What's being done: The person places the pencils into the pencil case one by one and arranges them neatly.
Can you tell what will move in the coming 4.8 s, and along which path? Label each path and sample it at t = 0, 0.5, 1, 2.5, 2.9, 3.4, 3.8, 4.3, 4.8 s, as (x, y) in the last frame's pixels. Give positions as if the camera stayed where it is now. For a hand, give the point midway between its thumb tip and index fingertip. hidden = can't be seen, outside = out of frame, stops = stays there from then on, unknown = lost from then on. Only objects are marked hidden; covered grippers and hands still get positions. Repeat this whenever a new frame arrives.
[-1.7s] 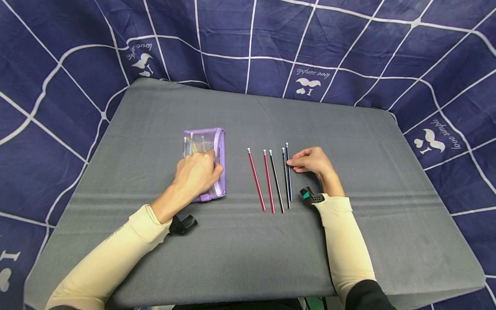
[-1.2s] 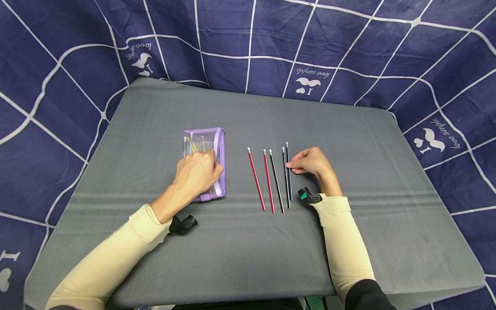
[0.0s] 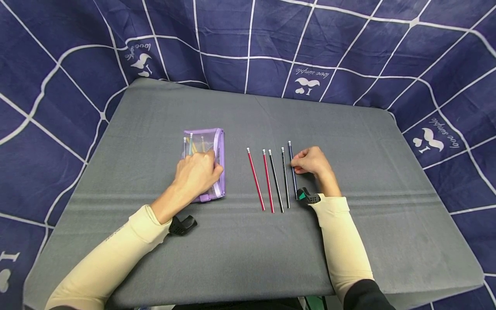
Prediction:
blue pencil: (293, 171) (294, 166) (282, 164) (243, 161) (230, 162) (224, 162) (222, 162) hidden hidden
right hand: (291, 164) (292, 159) (281, 156) (239, 154) (226, 155) (219, 154) stops

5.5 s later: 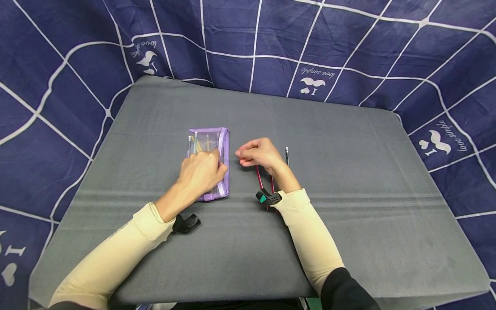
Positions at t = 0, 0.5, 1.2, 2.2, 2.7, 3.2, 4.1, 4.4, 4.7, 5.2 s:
black pencil: (288, 158) (288, 158) (288, 158) (288, 158) (288, 158) (294, 181) (291, 173) (284, 168) (279, 166) (268, 165)
right hand: (234, 153) (247, 155) (269, 159) (287, 167) (286, 169) (288, 169) (285, 161) (279, 158) (273, 157) (260, 157)

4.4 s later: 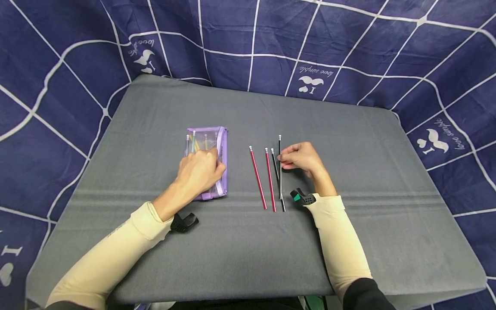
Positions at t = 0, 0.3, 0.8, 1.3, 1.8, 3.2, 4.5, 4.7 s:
black pencil: (280, 167) (274, 166) (261, 165) (249, 163) (235, 162) hidden hidden hidden
right hand: (278, 157) (272, 156) (258, 156) (245, 154) (231, 153) (215, 152) (239, 150) (248, 150)

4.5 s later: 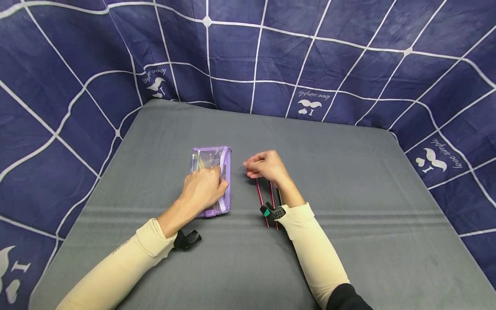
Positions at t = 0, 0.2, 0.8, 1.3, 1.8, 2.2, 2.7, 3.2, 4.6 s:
black pencil: (280, 195) (280, 195) (280, 195) (280, 195) (280, 195) (282, 199) (279, 191) (270, 187) (236, 185)
right hand: (242, 166) (250, 165) (271, 169) (276, 185) (277, 188) (277, 184) (277, 177) (270, 173) (235, 170)

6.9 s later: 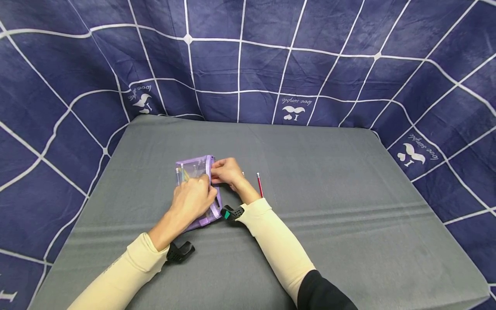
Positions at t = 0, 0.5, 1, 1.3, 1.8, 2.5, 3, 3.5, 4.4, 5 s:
red pencil: (260, 186) (260, 186) (260, 186) (260, 186) (260, 186) (260, 186) (260, 186) (265, 200) (259, 188) (247, 187)
right hand: (203, 172) (202, 174) (218, 166) (235, 164) (250, 169) (257, 190) (259, 193) (260, 189) (257, 176) (245, 175)

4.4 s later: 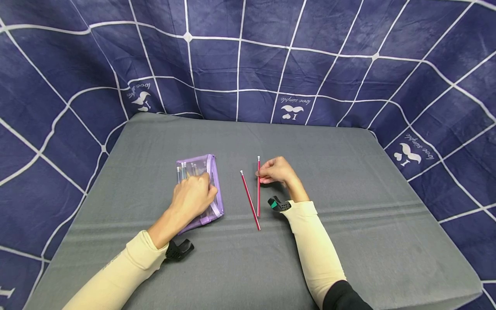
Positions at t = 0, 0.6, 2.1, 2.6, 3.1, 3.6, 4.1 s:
red pencil: (258, 186) (246, 184) (212, 178) hidden hidden hidden hidden
right hand: (255, 174) (243, 173) (209, 174) (206, 174) (208, 172) (228, 168) (242, 182)

